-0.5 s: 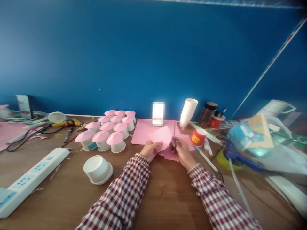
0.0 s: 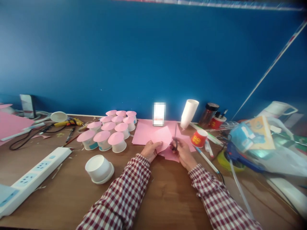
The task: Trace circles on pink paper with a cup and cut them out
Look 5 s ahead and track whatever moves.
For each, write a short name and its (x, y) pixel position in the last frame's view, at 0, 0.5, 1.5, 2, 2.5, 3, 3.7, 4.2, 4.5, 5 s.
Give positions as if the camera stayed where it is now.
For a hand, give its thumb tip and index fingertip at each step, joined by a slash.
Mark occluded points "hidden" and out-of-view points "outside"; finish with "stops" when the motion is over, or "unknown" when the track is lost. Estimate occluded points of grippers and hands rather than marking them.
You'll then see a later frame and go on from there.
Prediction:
black-handled scissors: (175, 141) (174, 141) (182, 141) (181, 142) (169, 144) stops
rounded pink paper cutout: (162, 138) (156, 136) (151, 132) (151, 133) (152, 134) (156, 135) stops
pink paper offcut: (170, 154) (170, 154) (171, 146) (175, 147) (181, 143) stops
left hand: (164, 142)/(165, 139) (159, 138)/(159, 137) (153, 135)/(152, 136) (154, 135)/(153, 135) (156, 136)/(154, 135) (160, 137)/(159, 135) stops
right hand: (172, 141)/(173, 138) (171, 142)/(172, 137) (178, 140)/(184, 134) (177, 140)/(181, 135) (166, 146)/(165, 142) (165, 148)/(163, 146) stops

